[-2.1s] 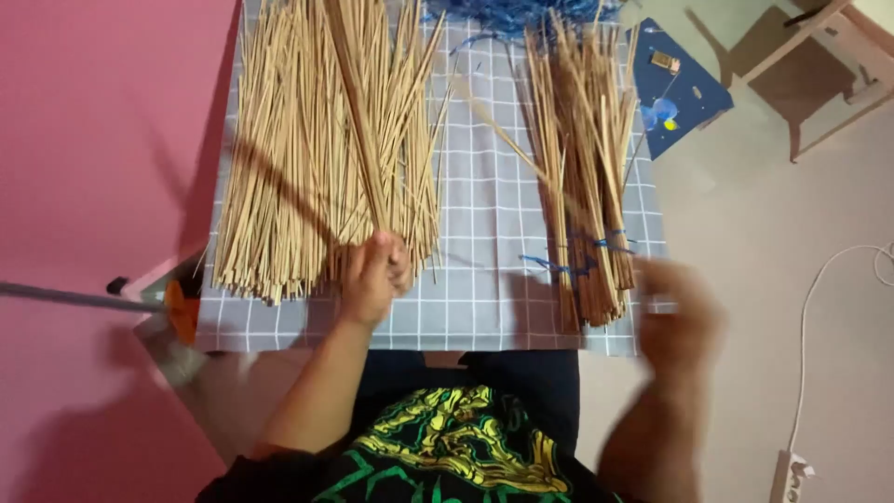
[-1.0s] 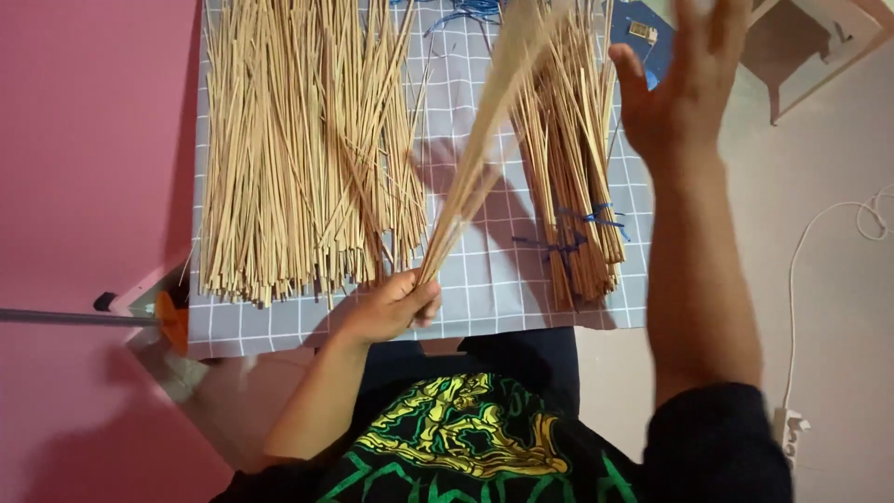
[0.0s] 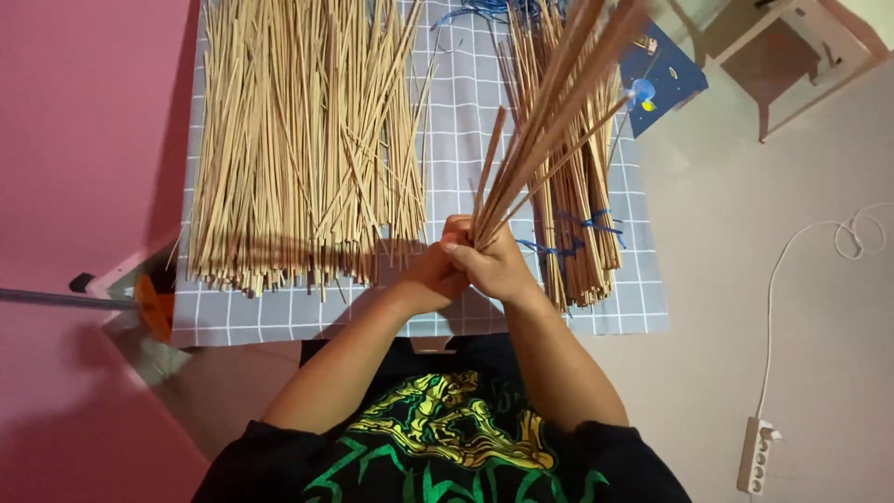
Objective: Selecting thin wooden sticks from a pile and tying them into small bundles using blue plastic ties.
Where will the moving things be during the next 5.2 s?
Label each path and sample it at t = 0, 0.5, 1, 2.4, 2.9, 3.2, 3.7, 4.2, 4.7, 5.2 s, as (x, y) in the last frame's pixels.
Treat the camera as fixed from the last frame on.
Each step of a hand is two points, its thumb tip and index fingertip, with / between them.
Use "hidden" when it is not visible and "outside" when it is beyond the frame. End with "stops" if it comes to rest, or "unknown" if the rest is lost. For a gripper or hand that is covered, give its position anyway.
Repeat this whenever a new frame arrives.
small bundle of wooden sticks: (538, 126) (552, 104) (429, 78) (457, 98) (499, 169) (505, 175) (604, 186) (614, 183) (463, 168) (472, 167)
blue plastic tie: hidden hidden hidden (421, 197) (437, 277) (432, 282) (436, 293) (427, 285) (418, 277) (412, 266)
left hand: (481, 271)/(478, 269) (470, 276)/(456, 292) (439, 228)/(428, 268) (418, 222)/(439, 258) (434, 270)/(443, 237) (430, 268)/(444, 243) (449, 278)/(444, 291) (433, 286)/(435, 283) (406, 252)/(434, 276) (416, 262)/(425, 265)
right hand: (445, 246)/(457, 263) (461, 204)/(471, 249) (432, 206)/(415, 182) (449, 190)/(446, 194) (446, 283)/(427, 282) (457, 289)/(447, 283) (466, 257)/(469, 268) (422, 235)/(420, 216) (430, 279)/(423, 269) (450, 300)/(444, 307)

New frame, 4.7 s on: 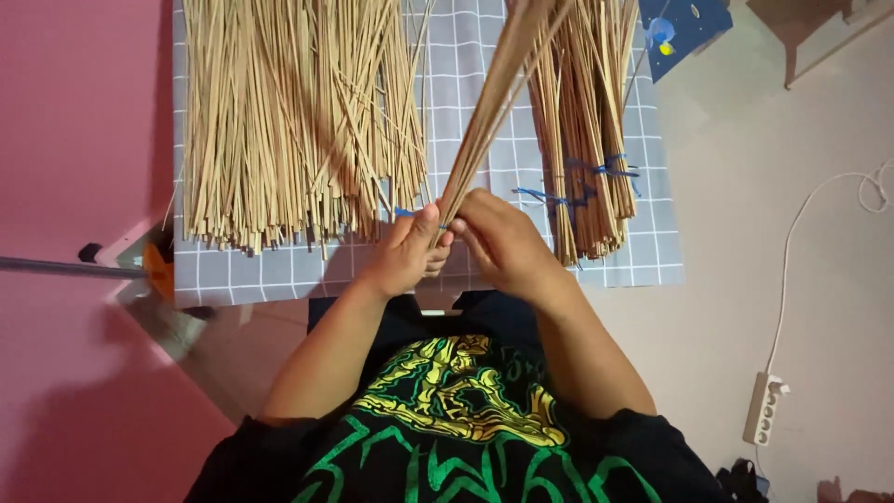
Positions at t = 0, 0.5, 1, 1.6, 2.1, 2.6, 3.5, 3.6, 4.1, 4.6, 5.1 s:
small bundle of wooden sticks: (492, 105) (501, 105) (676, 166) (490, 115) (496, 125) (513, 136) (481, 139) (489, 142) (484, 148) (444, 149) (446, 149)
left hand: (428, 199)/(456, 225) (438, 211)/(445, 214) (469, 250)/(458, 254) (429, 211)/(451, 254) (442, 217)/(451, 256) (449, 228)/(436, 241) (440, 236)/(441, 243) (445, 236)/(440, 244) (454, 230)/(440, 234) (470, 241)/(449, 238) (461, 231)/(461, 229)
right hand: (456, 227)/(448, 216) (476, 249)/(469, 257) (481, 197)/(480, 209) (483, 219)/(472, 179) (473, 234)/(474, 241) (471, 248)/(469, 245) (460, 255)/(451, 237) (454, 247)/(449, 228) (456, 234)/(455, 223) stops

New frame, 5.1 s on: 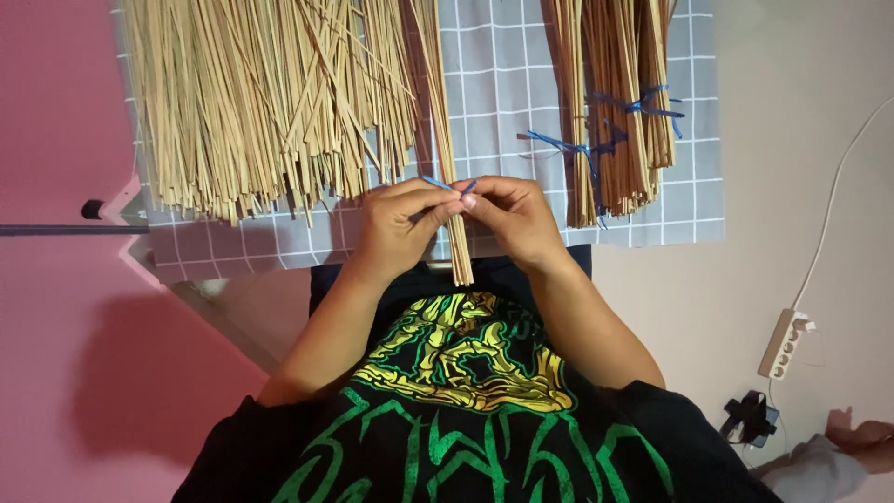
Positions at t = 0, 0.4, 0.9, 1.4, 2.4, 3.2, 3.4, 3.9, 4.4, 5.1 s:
small bundle of wooden sticks: (439, 101) (444, 103) (442, 107) (445, 101) (438, 103) (445, 108) (444, 111) (452, 114) (450, 116) (474, 94)
blue plastic tie: (454, 189) (455, 210) (454, 216) (462, 207) (456, 211) (448, 209) (445, 212) (453, 217) (453, 213) (488, 227)
left hand: (460, 203)/(460, 201) (455, 220)/(435, 199) (457, 225)/(439, 202) (448, 218)/(456, 207) (448, 199)/(442, 176) (420, 177)/(411, 163) (420, 177)/(410, 162) (431, 192)/(410, 163) (440, 229)/(437, 217) (456, 247)/(461, 242)
right hand: (460, 201)/(453, 190) (466, 202)/(462, 200) (456, 213)/(453, 211) (454, 214)/(452, 211) (449, 215)/(447, 212) (466, 228)/(462, 232) (470, 232)/(464, 238) (468, 224)/(461, 224) (497, 218)/(491, 206) (492, 279)/(486, 267)

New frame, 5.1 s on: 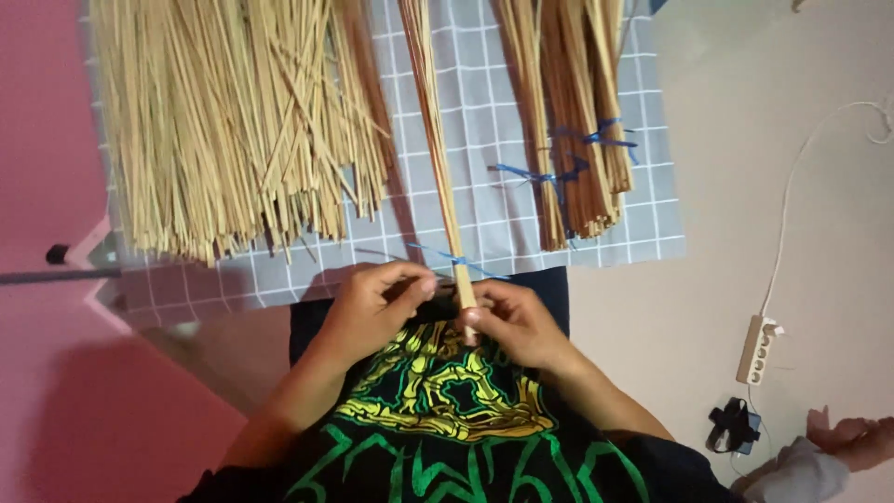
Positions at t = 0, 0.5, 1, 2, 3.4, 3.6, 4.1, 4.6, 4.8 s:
small bundle of wooden sticks: (434, 140) (596, 61) (553, 75) (495, 98) (574, 73) (571, 81) hidden hidden hidden
blue plastic tie: (458, 261) (600, 148) (564, 168) (472, 204) hidden hidden hidden hidden hidden
left hand: (428, 285)/(432, 279) (407, 252)/(411, 247) (440, 245)/(445, 230) (476, 176)/(463, 202) (480, 218)/(479, 198) (481, 220)/(479, 202) (446, 210)/(443, 201) (308, 123)/(288, 138) (315, 147)/(293, 151)
right hand: (466, 312)/(459, 300) (605, 198)/(622, 171) (576, 226)/(579, 191) (468, 243)/(458, 226) (580, 188)/(575, 151) (566, 194)/(565, 173) (464, 228)/(453, 202) (448, 223)/(438, 186) (447, 219)/(436, 187)

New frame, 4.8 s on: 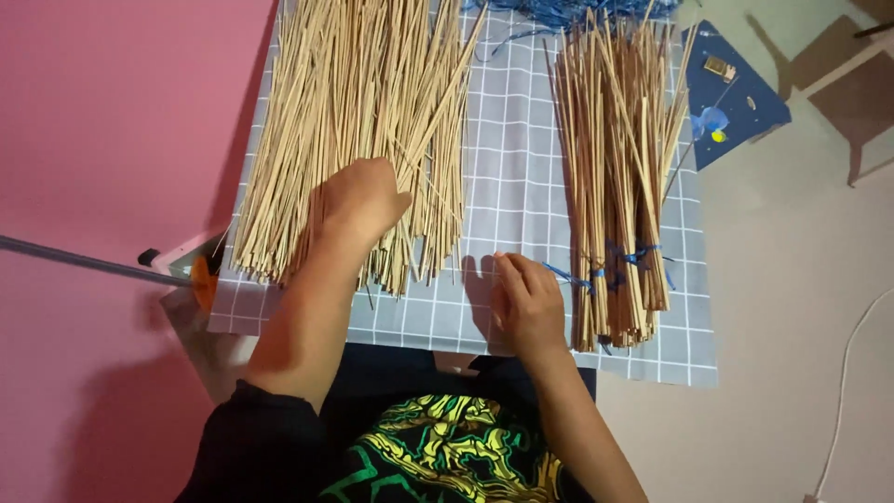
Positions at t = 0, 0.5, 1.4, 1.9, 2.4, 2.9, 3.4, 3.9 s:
single thin wooden stick: hidden hidden (468, 299) (456, 340) (432, 288) (461, 295) (566, 168) (562, 126)
left hand: (402, 198)/(383, 198) (366, 181)/(366, 190) (471, 287)/(479, 285) (303, 227)/(315, 217) (309, 228)/(313, 217) (302, 245)/(295, 220) (451, 91)/(441, 95) (444, 57)/(439, 56)
right hand: (498, 283)/(496, 254) (496, 281)/(497, 253) (473, 329)/(457, 325) (600, 322)/(579, 313) (531, 340)/(513, 329) (599, 364)/(579, 348) (562, 278)/(581, 248) (545, 281)/(558, 252)

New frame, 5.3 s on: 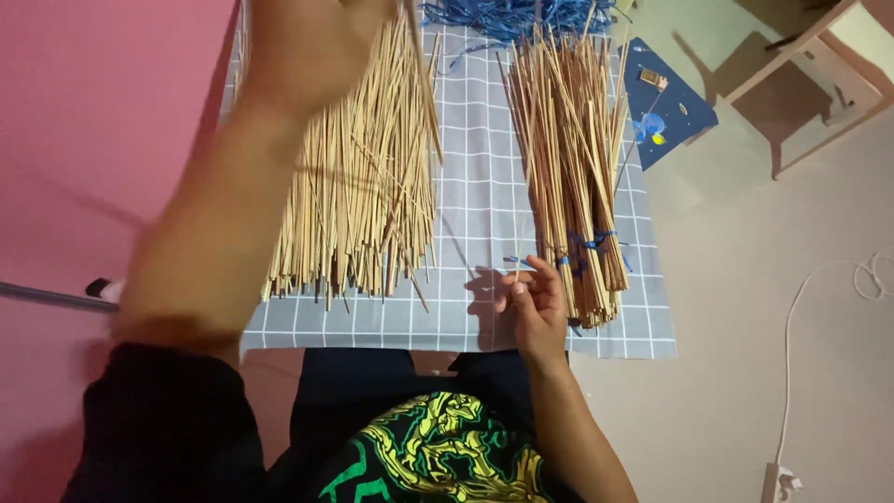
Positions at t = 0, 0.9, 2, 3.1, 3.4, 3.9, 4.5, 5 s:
single thin wooden stick: (514, 161) (676, 172) (481, 252) (475, 242) (473, 239) (498, 304) hidden hidden
bunch of a few wooden sticks: hidden (432, 144) (281, 114) (349, 171) (313, 138) (279, 173) (241, 212) (124, 321)
right hand: (517, 286)/(531, 259) (505, 302)/(503, 285) (632, 358)/(616, 342) (751, 244)/(750, 220) (635, 287)/(617, 271) (659, 293)/(648, 287) (503, 236)/(493, 233) (367, 208)/(402, 220)

